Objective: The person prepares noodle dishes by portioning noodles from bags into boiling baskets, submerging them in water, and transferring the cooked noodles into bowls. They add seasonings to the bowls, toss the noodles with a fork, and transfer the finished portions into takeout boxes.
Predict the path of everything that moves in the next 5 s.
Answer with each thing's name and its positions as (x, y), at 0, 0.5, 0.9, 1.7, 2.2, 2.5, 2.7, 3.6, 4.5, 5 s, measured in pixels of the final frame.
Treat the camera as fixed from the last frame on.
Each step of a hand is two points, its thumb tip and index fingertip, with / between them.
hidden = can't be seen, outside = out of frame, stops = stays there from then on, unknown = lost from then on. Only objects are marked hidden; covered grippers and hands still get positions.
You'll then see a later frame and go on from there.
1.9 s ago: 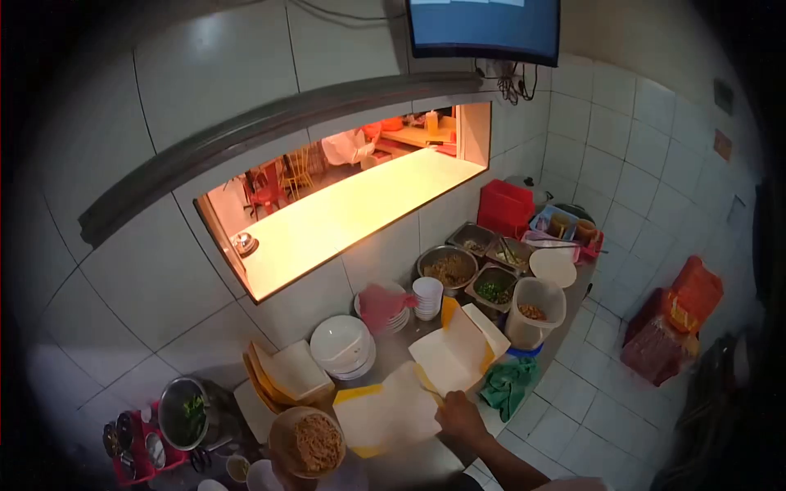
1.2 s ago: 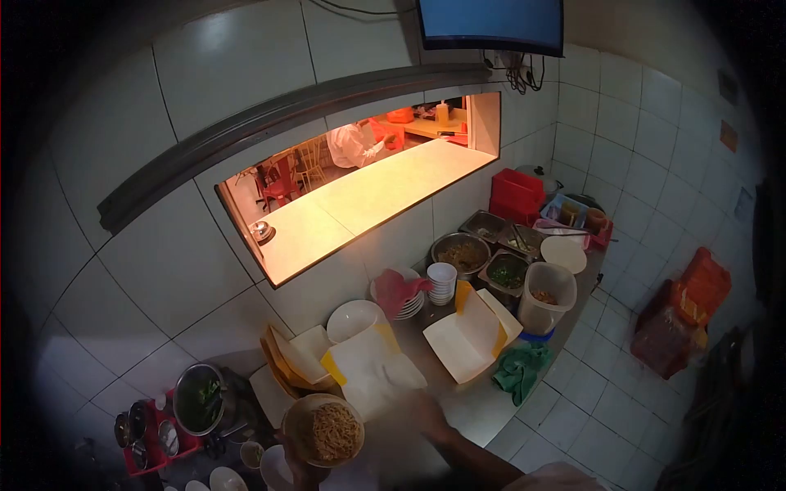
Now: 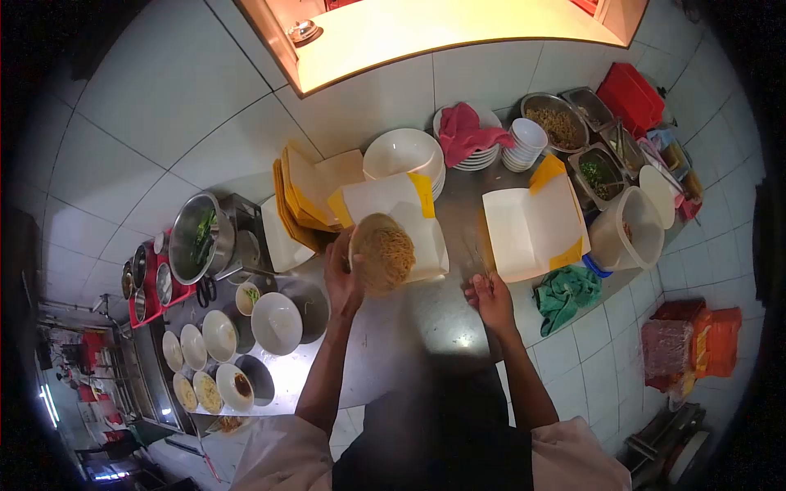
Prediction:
sauce-stained bowl: (379, 253) (379, 226) (364, 239) (289, 268) (301, 270) (303, 271) (300, 273) (309, 294) (298, 356) (295, 384)
brown sauced noodles: (391, 254) (425, 247) (419, 249) (394, 263) (398, 257) (402, 259) (399, 261) (394, 267) stops
metal fork: (468, 270) (449, 235) (449, 255) (436, 257) (429, 258) (434, 251) (430, 252) hidden hidden hidden
left hand: (361, 250)/(349, 226) (378, 236)/(355, 201) (356, 243)/(335, 214) (243, 290)/(246, 262) (256, 292)/(263, 264) (255, 292)/(264, 262) (253, 294)/(260, 265) (269, 297)/(283, 270) (270, 376)/(264, 354) (286, 398)/(282, 388)
right hand: (478, 272)/(477, 281) (478, 250)/(477, 244) (461, 261)/(454, 257) (412, 270)/(408, 268) (445, 250)/(445, 251) (439, 257)/(437, 258) (435, 258)/(434, 260) (443, 244)/(443, 243) (449, 287)/(451, 275) (443, 276)/(436, 276)

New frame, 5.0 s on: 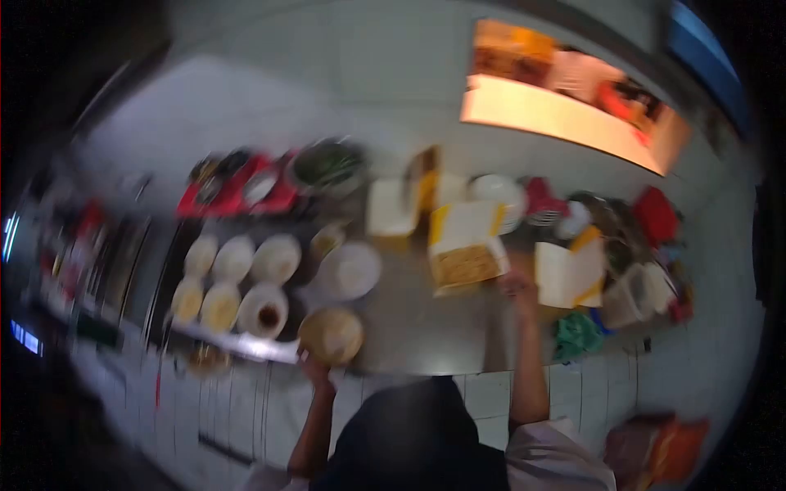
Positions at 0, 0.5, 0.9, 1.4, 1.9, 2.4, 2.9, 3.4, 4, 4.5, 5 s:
sauce-stained bowl: (330, 336) (319, 322) stops
metal fork: hidden (468, 258) (310, 306) (232, 245) hidden hidden hidden hidden hidden hidden hidden
metal fork: hidden hidden hidden hidden hidden hidden (208, 228) (202, 173) (215, 249) (233, 307) (223, 290)
left hand: (320, 344)/(312, 337) (291, 344)/(303, 332) (300, 407)/(303, 398) (312, 468)/(313, 467) (228, 426)/(236, 428) (221, 419)/(226, 419) (215, 414)/(219, 414) (208, 404)/(213, 404) (221, 424)/(227, 423) (193, 392)/(199, 392) (212, 420)/(217, 420)
right hand: (514, 272)/(508, 272) (475, 277)/(476, 266) (300, 294)/(300, 284) (224, 234)/(226, 231) (237, 213)/(241, 211) (228, 212)/(232, 210) (216, 237)/(217, 232) (203, 175)/(207, 171) (206, 272)/(208, 268) (238, 305)/(238, 304) (230, 293)/(227, 288)

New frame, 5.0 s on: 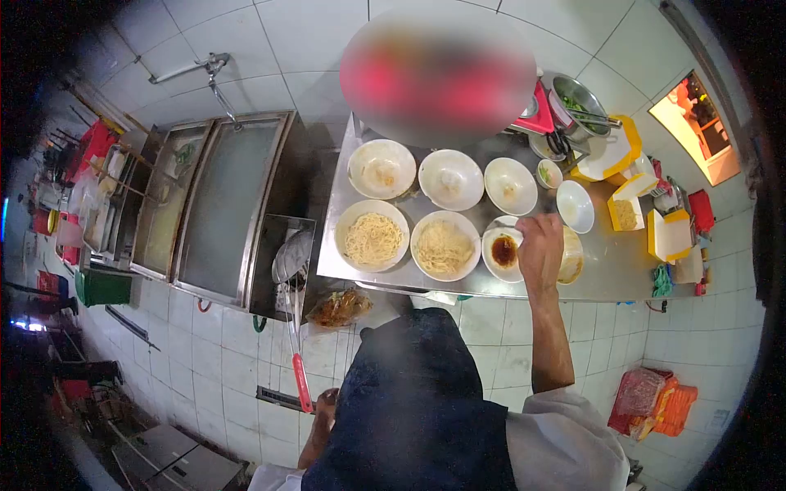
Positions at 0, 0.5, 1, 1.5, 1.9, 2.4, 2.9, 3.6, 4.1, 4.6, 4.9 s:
metal fork: (501, 226) (502, 216) (491, 224) (487, 234) (468, 240) (469, 233) hidden hidden (687, 267) (682, 255) (671, 253)
white bowl: (446, 245) (446, 245) (446, 245) (446, 245) (446, 245) (447, 247) (507, 253) (577, 260) (639, 258) (660, 249) (665, 245)
pale thin noodles: (443, 247) (443, 245) (452, 236) (448, 242) (440, 246) (437, 253) (503, 259) (591, 267) (651, 264) (659, 250) (656, 246)
left hand: (337, 387)/(340, 384) (327, 374)/(330, 371) (333, 386)/(334, 384) (326, 383)/(329, 380) (366, 366)/(371, 366) (419, 268)/(417, 261) unknown
right hand: (521, 230)/(517, 224) (515, 220)/(510, 215) (510, 220)/(510, 218) (494, 231)/(496, 228) (487, 240)/(482, 234) (482, 223)/(481, 225) unknown

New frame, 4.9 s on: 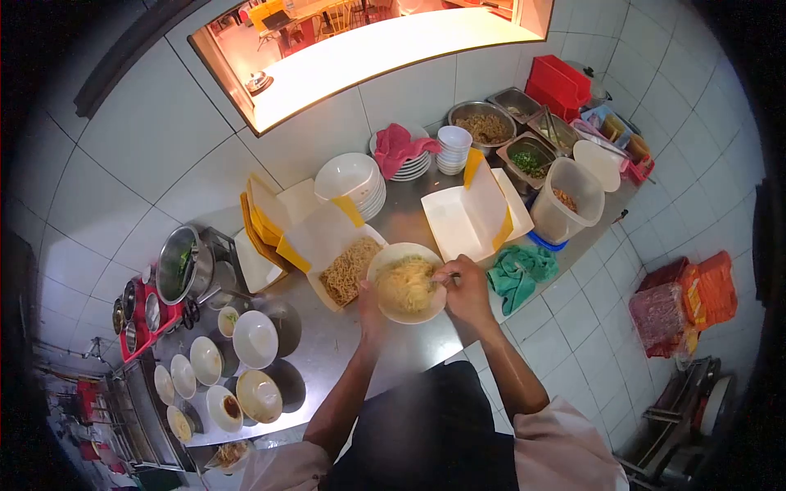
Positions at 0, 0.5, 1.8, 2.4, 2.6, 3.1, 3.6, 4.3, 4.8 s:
metal fork: (440, 277) (458, 250) (482, 215) (470, 252) (467, 251) (472, 247) (308, 353) (177, 419) (166, 420)
white bowl: (408, 284) (426, 253) (451, 206) (396, 214) (341, 307) (291, 386) (236, 432) (200, 418) (201, 416)
pale thin noodles: (407, 286) (426, 256) (454, 219) (467, 239) (459, 241) (455, 235) (445, 232) stops
left hand: (362, 279)/(374, 260) (381, 242)/(398, 228) (447, 190)/(446, 168) (358, 202)/(368, 182) (289, 308)/(305, 293) (246, 403)/(265, 378) (223, 458)/(228, 439) (195, 438)/(203, 433) (167, 437)/(171, 429)
right hand: (441, 272)/(442, 272) (468, 248)/(471, 244) (502, 214)/(502, 214) (485, 251)/(486, 256) (482, 245)/(482, 251) (488, 249)/(490, 251) (502, 231)/(500, 226) (175, 410)/(178, 407) (164, 416)/(168, 415)

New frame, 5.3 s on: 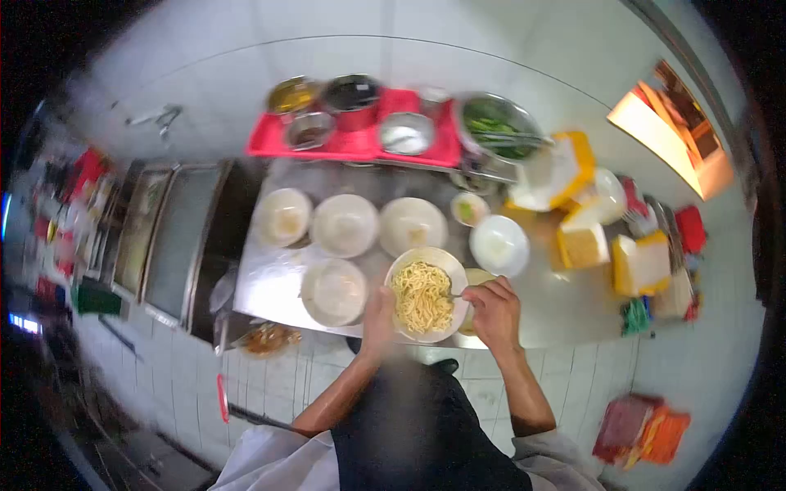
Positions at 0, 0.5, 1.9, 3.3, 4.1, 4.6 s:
metal fork: (453, 296) (651, 325) (681, 322) hidden (717, 248) (701, 249)
white bowl: (425, 295) (595, 317) (653, 317) (681, 272) (678, 244) (676, 247)
pale thick noodles: (422, 297) (615, 322) (664, 313) (690, 271) (697, 253) (689, 248)
left hand: (382, 284)/(389, 264) (595, 293)/(591, 293) (664, 286)/(656, 290) (692, 247)/(685, 251) (690, 222)/(685, 226) (688, 225)/(680, 228)
right hand: (481, 294)/(474, 290) (660, 344)/(661, 339) (686, 333)/(687, 326) (706, 269)/(706, 267) (722, 255)/(724, 253) (704, 255)/(705, 252)

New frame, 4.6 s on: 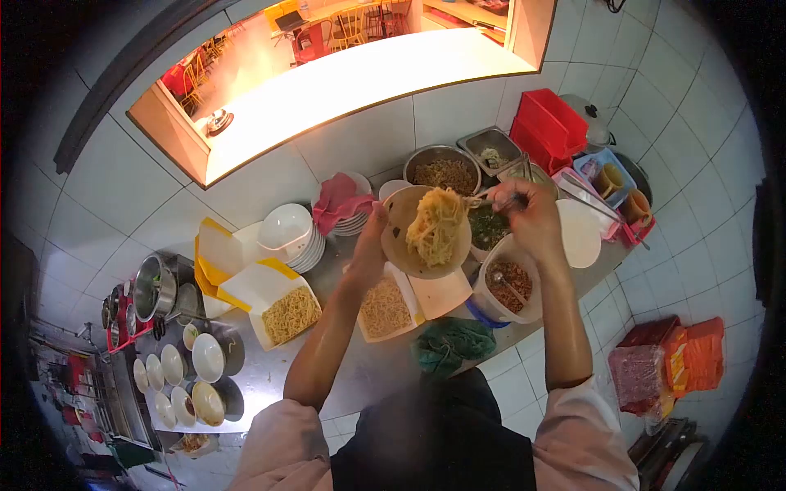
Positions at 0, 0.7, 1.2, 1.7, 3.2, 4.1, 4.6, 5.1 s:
metal fork: (476, 199) (472, 231) (474, 224) (473, 201) (440, 254) (431, 250) (428, 281) hidden
white bowl: (425, 232) (428, 255) (434, 242) (426, 224) (304, 445) (296, 452) (298, 452) (287, 460)
pale thick noodles: (436, 225) (430, 259) (437, 246) (434, 237) (440, 279) (437, 281) (441, 287) hidden
left hand: (375, 200)/(405, 198) (372, 225)/(403, 215) (376, 216)/(406, 207) (396, 193)/(408, 179) (275, 469)/(282, 446) (270, 480)/(274, 454) (271, 482)/(275, 455) (266, 488)/(271, 466)
right hand: (502, 201)/(495, 198) (494, 219)/(490, 222) (521, 210)/(509, 203) (501, 205)/(496, 204) (449, 242)/(447, 237) (441, 234)/(438, 231) (436, 251)/(437, 246) (432, 209)/(422, 202)

